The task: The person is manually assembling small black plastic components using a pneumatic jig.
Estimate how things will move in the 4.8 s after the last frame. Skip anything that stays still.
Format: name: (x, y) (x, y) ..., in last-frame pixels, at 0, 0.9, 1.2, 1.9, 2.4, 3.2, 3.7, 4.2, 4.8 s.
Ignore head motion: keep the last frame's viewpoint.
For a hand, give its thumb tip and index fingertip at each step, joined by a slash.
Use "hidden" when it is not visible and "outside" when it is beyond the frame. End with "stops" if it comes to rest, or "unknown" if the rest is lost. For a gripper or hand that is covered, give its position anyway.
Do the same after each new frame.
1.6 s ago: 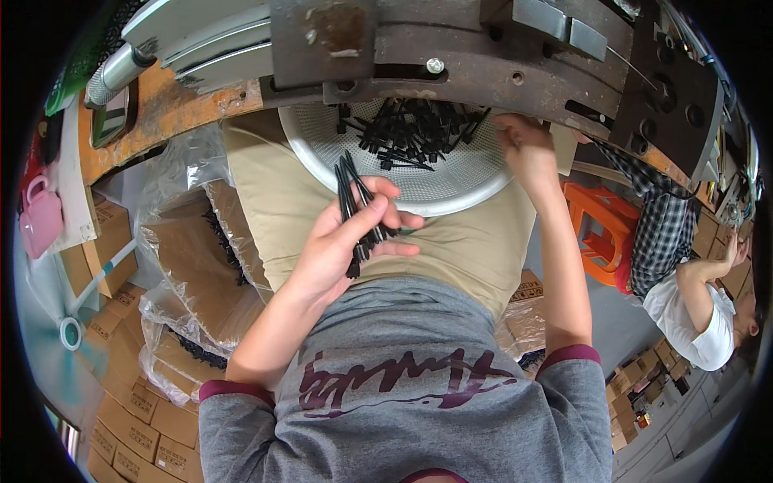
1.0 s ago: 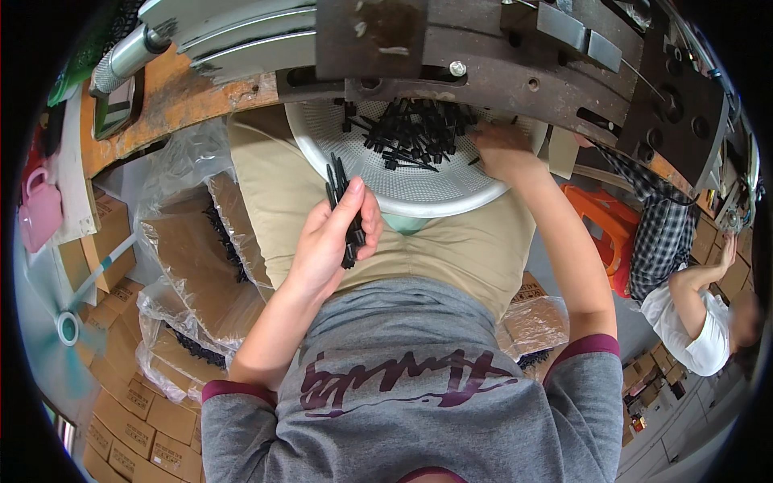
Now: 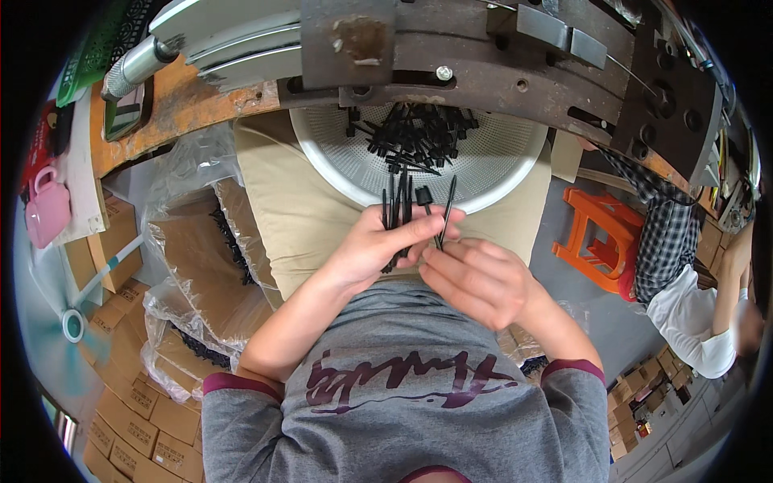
bunch of black plastic pins: (396, 220) (373, 227) (368, 225) (342, 208) (338, 207) (342, 208) (382, 231) (354, 218) (358, 217)
black plastic pin: (447, 211) (441, 227) (437, 226) hidden hidden hidden hidden hidden hidden
black plastic pin: (430, 215) (428, 233) (424, 234) hidden hidden hidden hidden hidden hidden
black plastic pin: hidden hidden hidden hidden hidden (436, 174) (425, 197) hidden hidden
left hand: (438, 217)/(452, 217) (424, 228)/(445, 221) (424, 236)/(441, 227) (347, 169)/(364, 196) (344, 165)/(359, 200) (364, 180)/(381, 189) (411, 226)/(422, 218) (361, 188)/(371, 222) (377, 188)/(399, 196)
right hand: (445, 282)/(433, 266) (455, 286)/(456, 262) (451, 283)/(451, 262) (464, 161)/(465, 153) (454, 142)/(459, 136) (442, 168)/(436, 165) (434, 204)/(427, 194) (430, 123)/(438, 121) (421, 198)/(421, 195)

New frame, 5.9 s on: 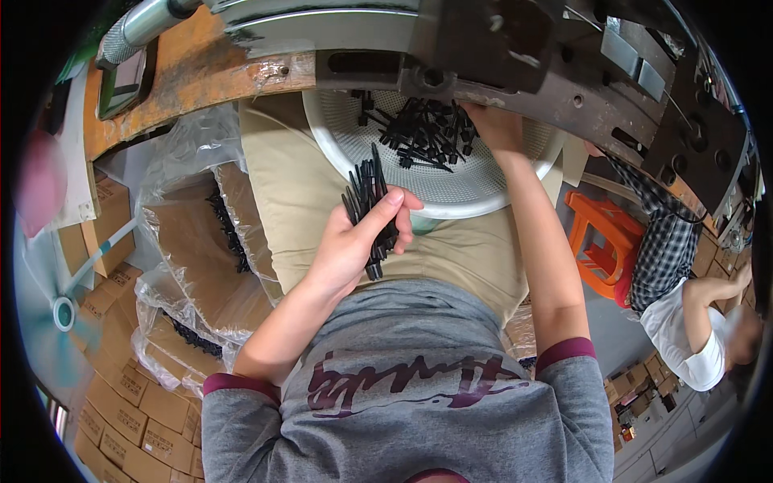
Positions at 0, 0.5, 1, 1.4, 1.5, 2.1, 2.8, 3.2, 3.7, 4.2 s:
bunch of black plastic pins: (372, 215) (375, 212) (373, 207) (355, 203) (353, 204) (361, 204) (368, 207) (355, 205) (378, 211) (386, 219)
left hand: (395, 192)/(413, 211) (402, 186)/(414, 175) (391, 183)/(406, 190) (367, 173)/(383, 180) (357, 169)/(374, 188) (382, 179)/(395, 177) (389, 185)/(402, 181) (367, 175)/(386, 187) (410, 189)/(421, 186) (422, 214)/(421, 203)
right hand: (463, 92)/(475, 79) (474, 119)/(467, 119) (462, 97)/(469, 88) (436, 107)/(438, 102) (430, 104)/(435, 99) (463, 131)/(456, 130) (446, 122)/(447, 110) (436, 123)/(436, 114) (446, 215)/(437, 207) (434, 228)/(432, 220)

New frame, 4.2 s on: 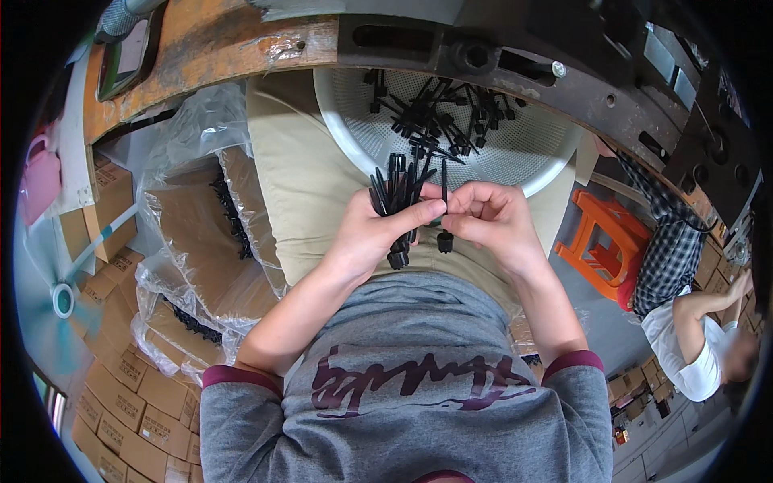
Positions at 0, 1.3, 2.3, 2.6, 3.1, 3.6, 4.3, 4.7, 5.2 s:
bunch of black plastic pins: (397, 209) (365, 192) (358, 192) (353, 190) (383, 212) (375, 213) (338, 196) (367, 207) (356, 209)
black plastic pin: hidden hidden hidden (427, 137) (432, 176) (418, 174) hidden hidden hidden
black plastic pin: hidden hidden hidden hidden hidden hidden (413, 159) (401, 194) (382, 184)
left hand: (435, 206)/(434, 194) (394, 175)/(403, 172) (384, 168)/(392, 170) (377, 167)/(385, 169) (408, 185)/(422, 187) (408, 205)/(409, 196) (364, 168)/(370, 163) (403, 195)/(402, 193) (385, 190)/(397, 183)
right hand: (447, 221)/(445, 212) (481, 156)/(485, 148) (430, 105)/(443, 106) (439, 112)/(438, 114) (459, 127)/(446, 129) (430, 122)/(432, 105) (421, 187)/(422, 168) (430, 240)/(428, 216) (480, 170)/(477, 155)

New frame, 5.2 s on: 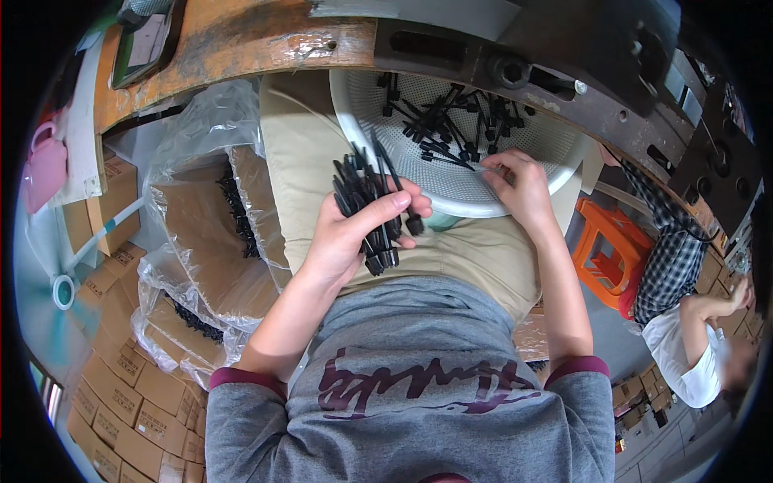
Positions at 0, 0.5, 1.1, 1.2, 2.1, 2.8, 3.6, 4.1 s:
bunch of black plastic pins: (371, 211) (362, 202) (394, 219) (399, 224) (373, 225) (344, 223) (366, 242) (351, 244)
few black plastic pins: hidden hidden hidden hidden hidden hidden (462, 177) (465, 215)
left hand: (401, 193)/(411, 187) (384, 178)/(395, 179) (422, 216)/(428, 204) (428, 220)/(432, 212) (398, 204)/(405, 205) (367, 202)/(377, 206) (406, 240)/(411, 232) (386, 238)/(394, 233)
right hand: (490, 177)/(487, 162) (464, 166)/(460, 157) (460, 208)/(457, 196) (460, 210)/(458, 200) (425, 124)/(425, 113) (370, 76)/(380, 64) (444, 189)/(439, 172) (448, 229)/(452, 233)

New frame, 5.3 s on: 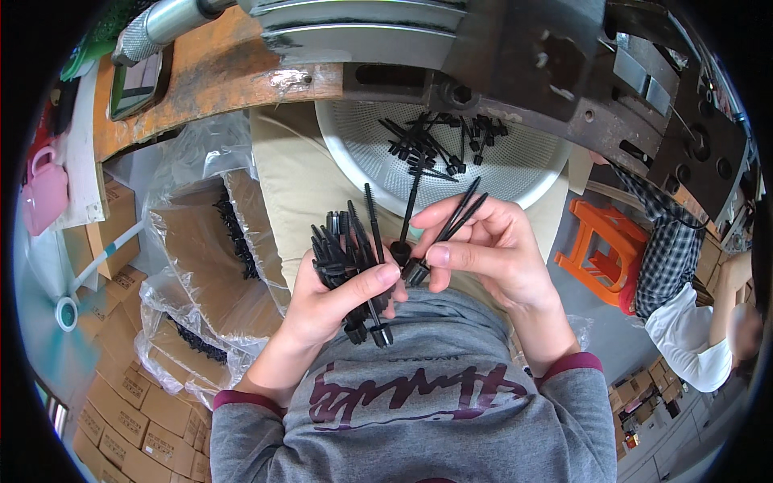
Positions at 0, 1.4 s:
bunch of black plastic pins: (353, 270) (383, 250)
few black plastic pins: (442, 237) (430, 224)
left hand: (390, 267)/(393, 262) (415, 253)/(407, 224)
right hand: (438, 251)/(419, 220) (422, 238)/(432, 229)

